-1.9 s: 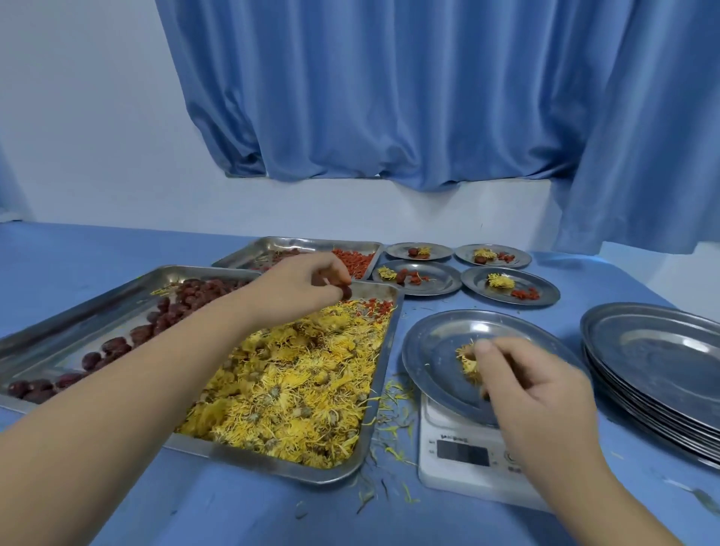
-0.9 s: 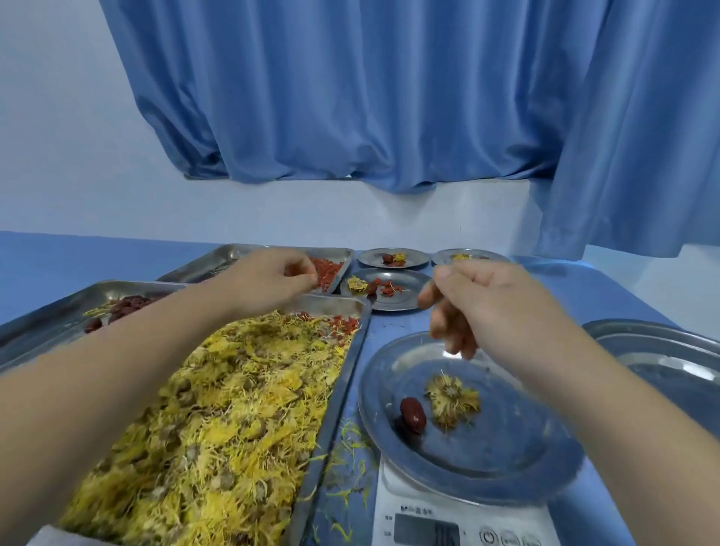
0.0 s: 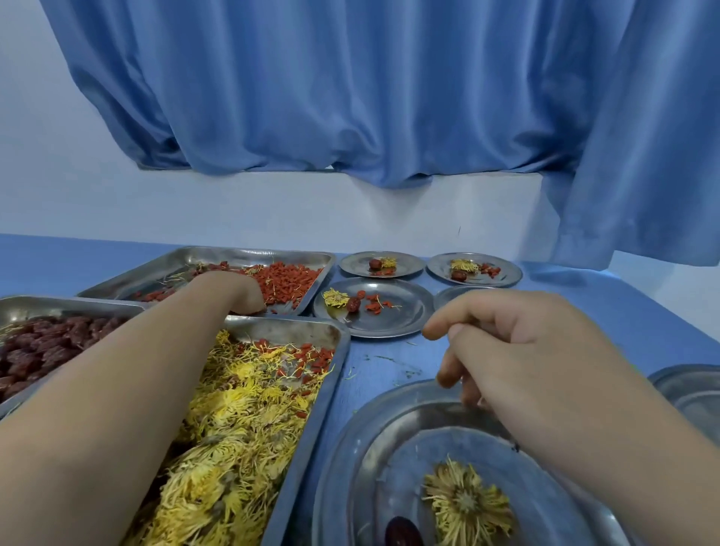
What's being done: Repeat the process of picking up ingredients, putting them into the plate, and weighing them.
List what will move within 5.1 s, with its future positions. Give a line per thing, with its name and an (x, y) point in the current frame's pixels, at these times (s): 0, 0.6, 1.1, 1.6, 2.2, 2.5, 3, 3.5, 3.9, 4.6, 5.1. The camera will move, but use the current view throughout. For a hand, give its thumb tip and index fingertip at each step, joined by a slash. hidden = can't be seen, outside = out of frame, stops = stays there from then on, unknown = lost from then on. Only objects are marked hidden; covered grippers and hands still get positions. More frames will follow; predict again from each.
round steel plate: (478, 507) (478, 507) (478, 507) (478, 507) (478, 507) (478, 507) (478, 507) (478, 507) (478, 507) (481, 497) (520, 363)
dried red date: (403, 534) (403, 534) (403, 534) (403, 534) (403, 534) (403, 534) (403, 534) (403, 534) (403, 534) (399, 512) (449, 376)
dried yellow chrysanthemum: (467, 503) (467, 503) (467, 503) (467, 503) (467, 503) (467, 503) (467, 503) (467, 503) (467, 503) (461, 478) (502, 360)
pinch of red goji berries: hidden hidden (299, 273) (416, 357) (401, 391) (405, 450) (405, 477) (405, 477) (405, 477) (399, 447) (435, 332)
left hand: (256, 307)/(248, 305) (273, 287)/(289, 288) (290, 274)/(305, 272) (424, 364)/(453, 364) (391, 393)/(456, 394) (438, 413)/(464, 386) (422, 441)/(441, 396) (420, 428)/(439, 429) (364, 399)/(392, 392) (338, 358)/(360, 363) (364, 247)/(414, 240)
right hand: (450, 324)/(412, 308) (458, 311)/(419, 300) (489, 288)/(448, 287) outside/(704, 329) outside outside outside outside outside outside outside

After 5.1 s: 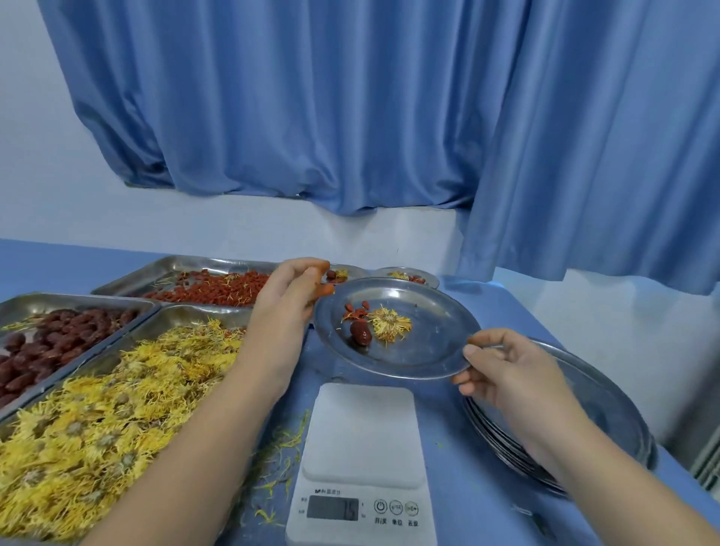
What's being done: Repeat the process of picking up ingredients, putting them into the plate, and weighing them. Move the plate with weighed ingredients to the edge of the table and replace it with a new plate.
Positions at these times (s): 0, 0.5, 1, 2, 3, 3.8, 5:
round steel plate: (397, 326) (476, 290) (517, 299) (470, 286) stops
round steel plate with ringed center: (574, 400) (574, 400) (574, 400) (574, 400) (574, 400) (574, 400) (536, 382)
dried red date: (360, 332) (447, 296) (489, 299) (453, 284) (448, 281) stops
dried yellow chrysanthemum: (389, 325) (469, 291) (510, 300) (470, 287) (463, 285) stops
pinch of red goji berries: (357, 312) (434, 285) (486, 292) (458, 281) hidden hidden hidden
left hand: (315, 267)/(333, 265) (393, 250)/(404, 235) (386, 232)/(411, 229) (361, 236)/(386, 232) (374, 222)/(407, 217) (342, 331)/(362, 328) (275, 352)/(303, 349)
right hand: (464, 349)/(465, 344) (544, 302)/(546, 297) (564, 317)/(558, 308) (488, 291)/(490, 286) (502, 270)/(501, 273) (526, 417)/(516, 390) (563, 425)/(549, 426)

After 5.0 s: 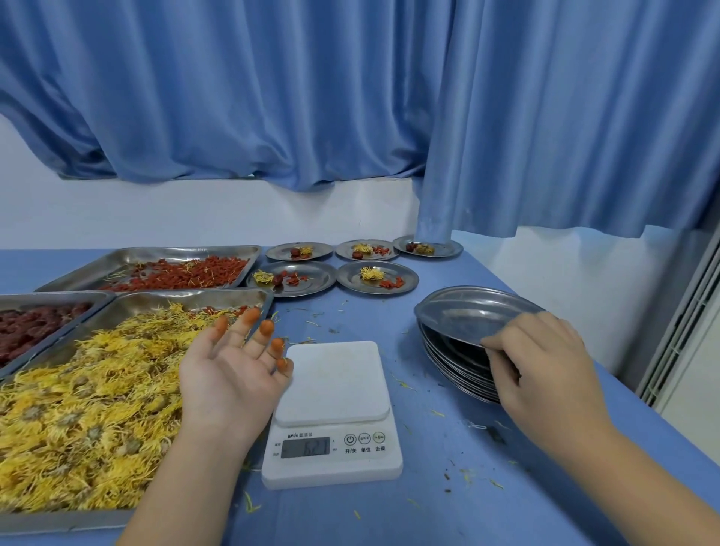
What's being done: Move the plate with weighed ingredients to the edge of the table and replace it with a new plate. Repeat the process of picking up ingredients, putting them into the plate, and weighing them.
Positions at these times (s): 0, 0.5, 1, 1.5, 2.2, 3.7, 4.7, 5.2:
round steel plate with ringed center: (484, 316) (342, 359) stops
dried yellow chrysanthemum: hidden hidden hidden hidden hidden (163, 336) (310, 317) (341, 360)
left hand: (233, 314)/(262, 308) (168, 322)/(196, 309) (176, 323)/(207, 312) (188, 321)/(221, 312) (199, 318)/(232, 312) (139, 341)/(180, 325) (301, 307)/(311, 305) (333, 373)/(338, 354)
right hand: (504, 345)/(493, 348) (384, 386)/(382, 401) (369, 403)/(373, 404) (376, 476)/(367, 426) (370, 473)/(371, 450) (357, 416)/(366, 431) (370, 394)/(396, 414) (376, 389)/(407, 414)

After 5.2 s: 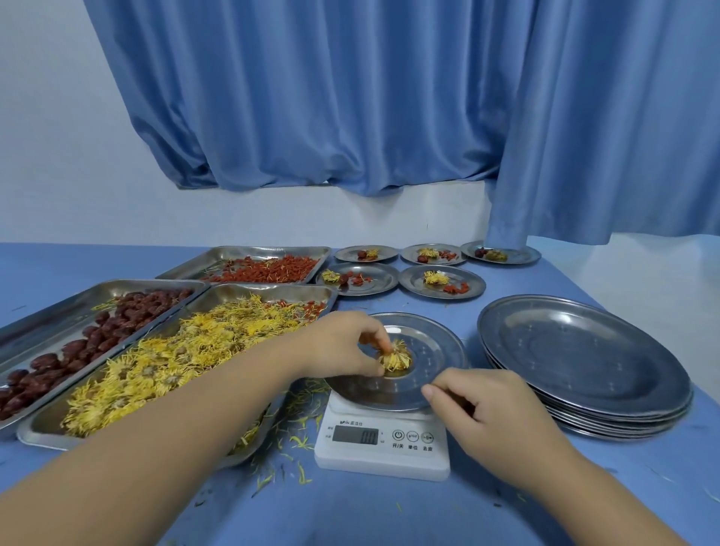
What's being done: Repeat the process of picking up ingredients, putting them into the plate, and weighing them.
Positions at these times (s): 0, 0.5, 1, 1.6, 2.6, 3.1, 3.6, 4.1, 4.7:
dried red date: hidden hidden hidden (137, 326) (362, 357) (350, 359) stops
left hand: (386, 369)/(392, 351) (282, 302)/(288, 301) (120, 314)/(142, 309) (128, 331)/(139, 331) (356, 357)/(367, 340) (298, 280)/(304, 281) (287, 262)/(285, 273) (289, 282)/(301, 285) (282, 263)/(296, 269)
right hand: (425, 388)/(456, 417) (319, 367)/(324, 380) (299, 373)/(302, 383) (302, 373)/(304, 385) (428, 306)/(418, 321) (378, 242)/(363, 252) (384, 258)/(390, 278) (372, 265)/(386, 286) (375, 260)/(382, 281)

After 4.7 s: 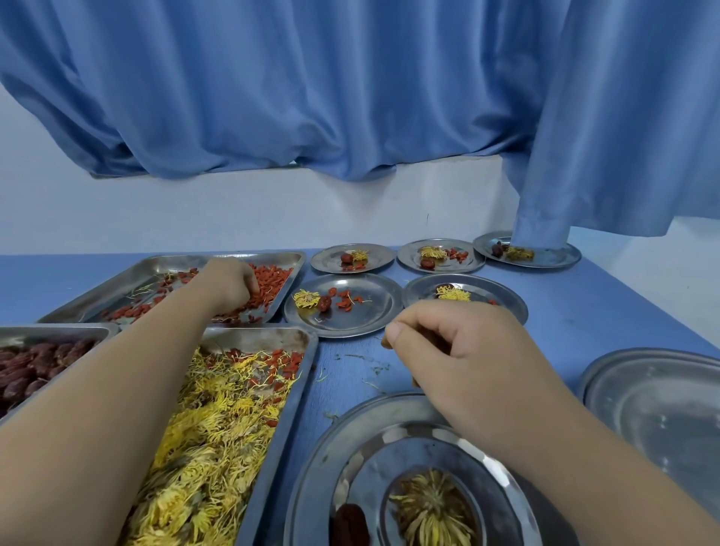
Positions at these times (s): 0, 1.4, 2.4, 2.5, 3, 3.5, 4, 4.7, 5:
round steel plate with ringed center: (433, 504) (433, 504) (433, 504) (433, 504) (433, 504) (433, 504) (434, 527) (519, 393) (617, 274)
dried yellow chrysanthemum: (432, 510) (432, 510) (432, 510) (432, 510) (432, 510) (432, 510) (435, 520) (517, 387) (613, 277)
dried red date: (350, 526) (350, 526) (350, 526) (350, 526) (350, 526) (350, 526) (349, 528) (425, 395) (542, 277)
pinch of red goji berries: (248, 299) (402, 425) (386, 476) (389, 485) (389, 485) (389, 485) (387, 492) (448, 360) (556, 259)
left hand: (232, 288)/(254, 294) (368, 417)/(418, 414) (403, 422)/(402, 393) (375, 417)/(385, 385) (384, 443)/(387, 403) (332, 418)/(357, 400) (298, 407)/(313, 383) (192, 382)/(263, 347) (246, 406)/(350, 354)
right hand: (387, 323)/(404, 364) (570, 362)/(574, 442) outside outside outside outside outside (697, 434)/(713, 434) outside

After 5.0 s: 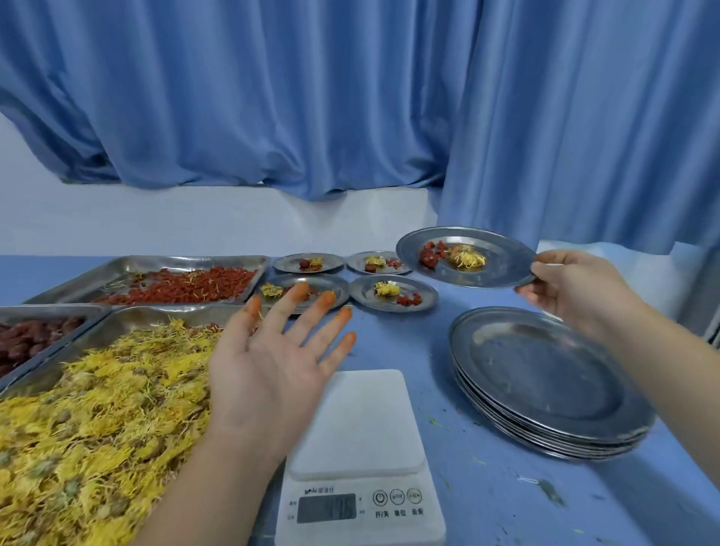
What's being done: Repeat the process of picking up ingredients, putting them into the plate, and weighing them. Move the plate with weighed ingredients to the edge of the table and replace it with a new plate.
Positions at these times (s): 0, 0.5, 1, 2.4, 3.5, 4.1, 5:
round steel plate with ringed center: (468, 257) (500, 293) (488, 292) (475, 296) stops
round steel plate: (550, 373) (550, 373) (550, 373) (549, 364) (394, 375) (370, 400) (366, 395)
dried yellow chrysanthemum: (466, 258) (500, 295) (489, 292) (474, 297) stops
dried red date: (429, 258) (469, 297) (462, 292) (450, 292) stops
pinch of red goji berries: (436, 248) (482, 293) (474, 290) (459, 289) stops
left hand: (264, 294)/(315, 283) (298, 303)/(354, 294) (291, 308)/(342, 316) (277, 302)/(336, 288) (211, 301)/(256, 279) (225, 299)/(267, 286) (234, 299)/(273, 291)
right hand: (530, 269)/(527, 264) (553, 294)/(548, 291) (536, 298)/(534, 298) (498, 409)/(504, 407) (462, 407)/(459, 421) (439, 437)/(431, 451) (427, 461)/(432, 443)

